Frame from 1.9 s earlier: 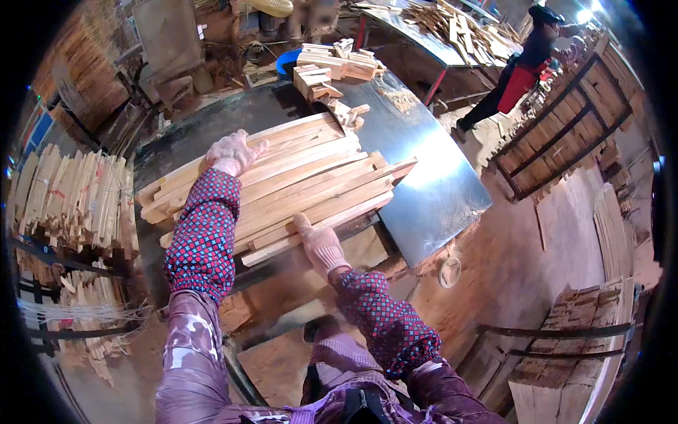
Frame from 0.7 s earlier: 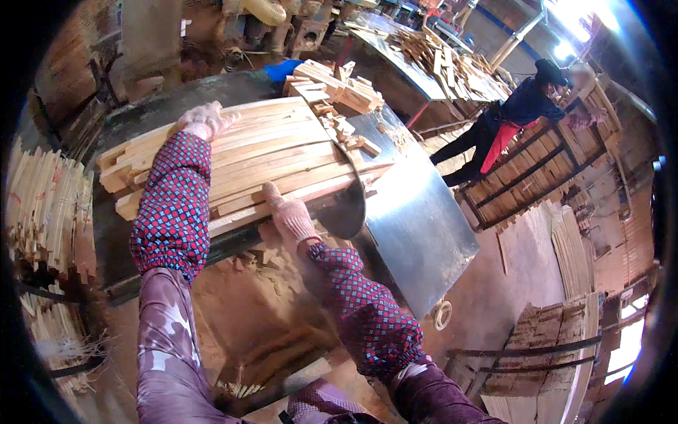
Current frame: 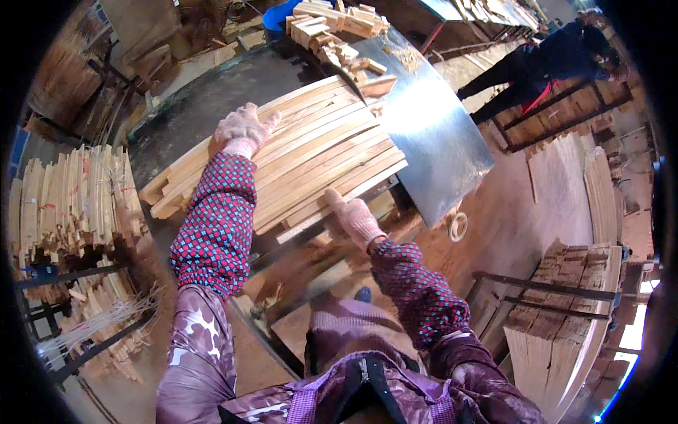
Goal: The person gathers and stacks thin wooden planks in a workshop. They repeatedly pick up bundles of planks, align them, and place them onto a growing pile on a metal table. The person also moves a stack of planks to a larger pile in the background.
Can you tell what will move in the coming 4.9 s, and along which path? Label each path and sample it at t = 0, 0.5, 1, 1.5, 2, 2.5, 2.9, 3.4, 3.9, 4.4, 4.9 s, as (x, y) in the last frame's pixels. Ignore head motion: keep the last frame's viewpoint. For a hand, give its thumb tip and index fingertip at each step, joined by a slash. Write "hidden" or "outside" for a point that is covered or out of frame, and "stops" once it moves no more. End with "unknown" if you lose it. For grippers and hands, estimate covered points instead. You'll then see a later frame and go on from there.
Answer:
large bundle of thin wooden planks: (286, 161) (292, 164) (297, 174) (290, 195) (294, 207) (206, 142) (117, 116) (116, 179) (113, 163) (111, 145) (103, 161)
dark metal sliding saw table: (249, 143) (259, 153) (255, 166) (270, 214) stops
left hand: (276, 114)/(250, 107) (265, 131)/(242, 123) (265, 143)/(243, 135) (271, 136)/(278, 126) (273, 154)/(288, 152) (121, 163)/(131, 142) (88, 242)/(74, 234) (139, 225)/(120, 208) (156, 234)/(131, 217) (175, 218)/(155, 196) (171, 213)/(157, 197)
right hand: (330, 190)/(332, 218) (325, 204)/(323, 223) (330, 209)/(328, 230) (350, 216)/(345, 240) (344, 225)/(356, 249) (280, 120)/(303, 124) (168, 32)/(192, 6) (222, 122)/(233, 104) (236, 55)/(239, 63) (217, 27)/(214, 44) (211, 40)/(211, 47)

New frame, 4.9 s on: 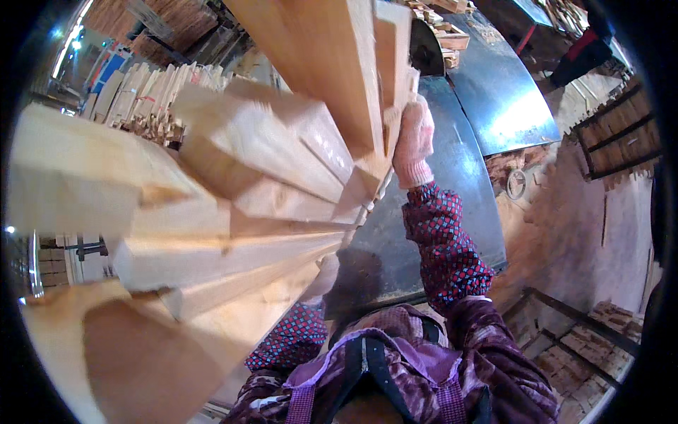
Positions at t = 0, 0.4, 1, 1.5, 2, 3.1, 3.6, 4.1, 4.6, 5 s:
large bundle of thin wooden planks: (275, 201) (339, 191) (374, 200) (384, 208) (426, 229) (456, 237) (457, 231) (431, 235) (462, 229) (439, 238)
left hand: (343, 258)/(333, 244) (344, 247)/(345, 236) (355, 268)/(364, 281) (388, 136)/(376, 125) (415, 160)/(397, 152) (408, 163)/(398, 160) (394, 170)/(387, 161) (407, 177)/(399, 156) (408, 182)/(403, 156) (403, 182)/(398, 159)
right hand: (405, 101)/(396, 93) (339, 120)/(369, 117) (357, 151)/(372, 135) (390, 256)/(377, 270) (434, 264)/(416, 275) (500, 271)/(494, 263) (507, 271)/(502, 261) (526, 222)/(516, 215) (496, 195)/(485, 186) (509, 188)/(497, 184)

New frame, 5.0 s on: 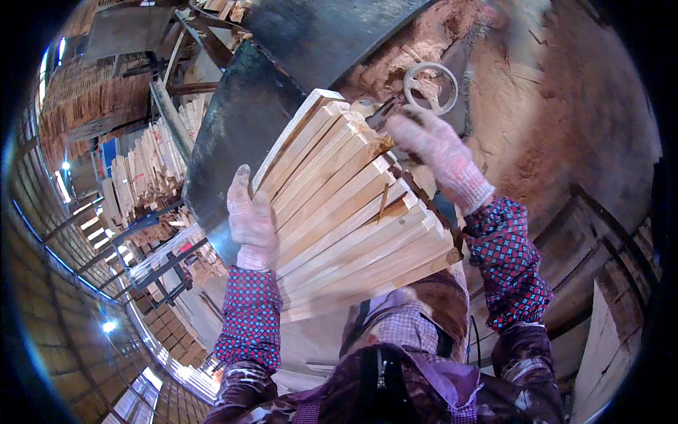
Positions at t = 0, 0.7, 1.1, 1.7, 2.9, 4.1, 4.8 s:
large bundle of thin wooden planks: (344, 217) (344, 215) (344, 212) (345, 218) (342, 214) (332, 209) (328, 224)
dark metal sliding saw table: (265, 170) (265, 170) (265, 170) (265, 170) (265, 170) (265, 170) (278, 209)
left hand: (258, 194)/(246, 173) (257, 201)/(245, 181) (262, 190)/(252, 170) (278, 175)/(264, 161) (274, 171)/(254, 148) (250, 195)/(235, 175) (267, 182)/(256, 176)
right hand: (388, 131)/(393, 115) (377, 186)/(399, 139) (428, 153)/(435, 128) (401, 296)/(398, 281) (448, 254)/(456, 222) (453, 228)/(446, 203) (368, 283)/(371, 279)

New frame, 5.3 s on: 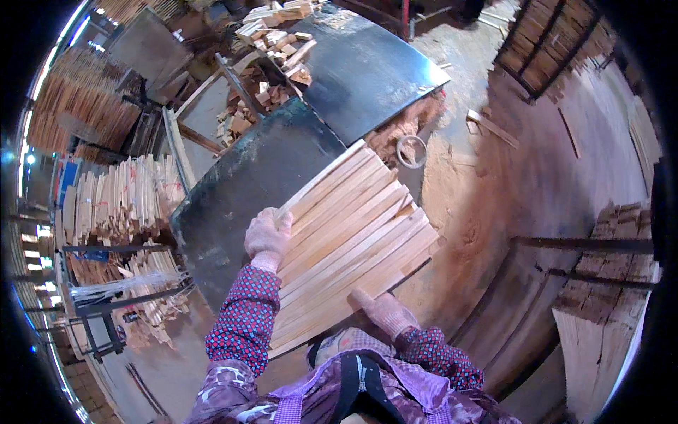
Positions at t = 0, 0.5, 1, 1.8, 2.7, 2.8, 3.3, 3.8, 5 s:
large bundle of thin wooden planks: (339, 244) (309, 211) (271, 161) (237, 112) (218, 97) (218, 94) (215, 97) (230, 119) (321, 257)
dark metal sliding saw table: (291, 228) (271, 204) (247, 158) (225, 120) (218, 105) (218, 103) (217, 105) (230, 132) (276, 224)
left hand: (289, 215)/(275, 213) (273, 184)/(258, 187) (245, 135)/(233, 140) (224, 98)/(215, 105) (213, 78)/(207, 84) (211, 77)/(205, 83) (214, 79)/(207, 83) (229, 103)/(221, 109) (249, 237)/(242, 227)
right hand: (356, 292)/(362, 299) (330, 263)/(340, 267) (291, 195)/(311, 214) (249, 134)/(258, 154) (234, 106)/(237, 117) (232, 105)/(235, 115) (238, 102)/(246, 123) (281, 150)/(286, 170) (424, 86)/(430, 92)

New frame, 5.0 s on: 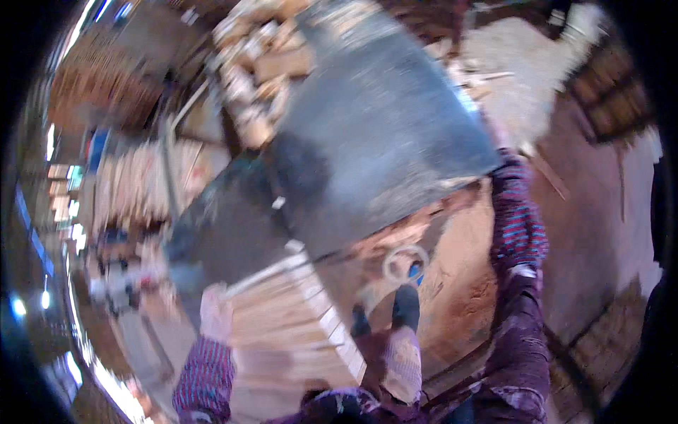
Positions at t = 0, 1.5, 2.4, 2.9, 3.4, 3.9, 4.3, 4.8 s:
large bundle of thin wooden planks: (281, 334) (269, 356) (269, 356) (269, 356) (269, 356) (269, 356) (269, 356) hidden
small bundle of wooden planks: hidden (277, 283) (276, 276) (275, 279) (227, 309) (229, 319) (216, 324) (175, 308)
left hand: (222, 297)/(218, 283) (235, 277)/(242, 268) (251, 296)/(255, 271) (251, 299)/(249, 272) (228, 348)/(217, 319) (253, 380)/(242, 348) (243, 386)/(233, 346) (213, 364)/(193, 321)
right hand: (475, 117)/(481, 123) (454, 347)/(446, 354) (416, 355)/(414, 355) (418, 361)/(417, 359) (306, 368)/(325, 341) (265, 366)/(264, 340) (254, 356)/(254, 333) (184, 328)/(188, 315)

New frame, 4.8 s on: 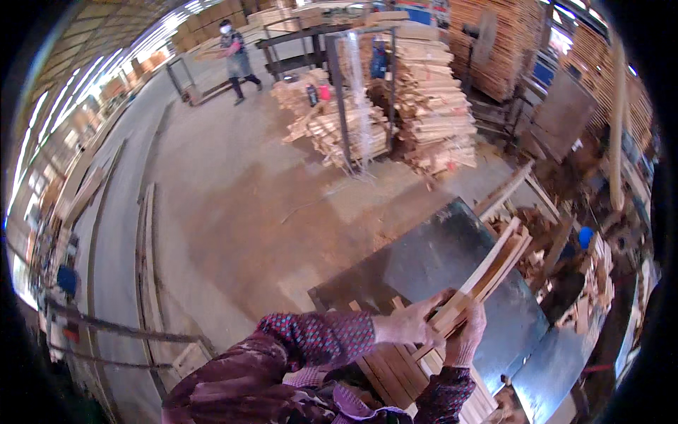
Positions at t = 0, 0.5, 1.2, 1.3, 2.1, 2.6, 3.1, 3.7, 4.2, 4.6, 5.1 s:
large bundle of thin wooden planks: hidden hidden (406, 378) (409, 380) (444, 362) (440, 378) outside hidden hidden hidden hidden
small bundle of wooden planks: (482, 278) (451, 243) (481, 302) (482, 340) (491, 325) (503, 352) hidden hidden hidden hidden hidden
left hand: (448, 343)/(455, 290) (441, 273)/(441, 266) (456, 302)/(478, 286) (458, 328)/(484, 318) (468, 321)/(486, 315) (482, 342)/(511, 336) unknown
right hand: (474, 299)/(469, 289) (443, 264)/(441, 260) (385, 410)/(373, 409) (389, 405)/(378, 403) (421, 374)/(394, 371) (420, 399)/(392, 390) outside unknown

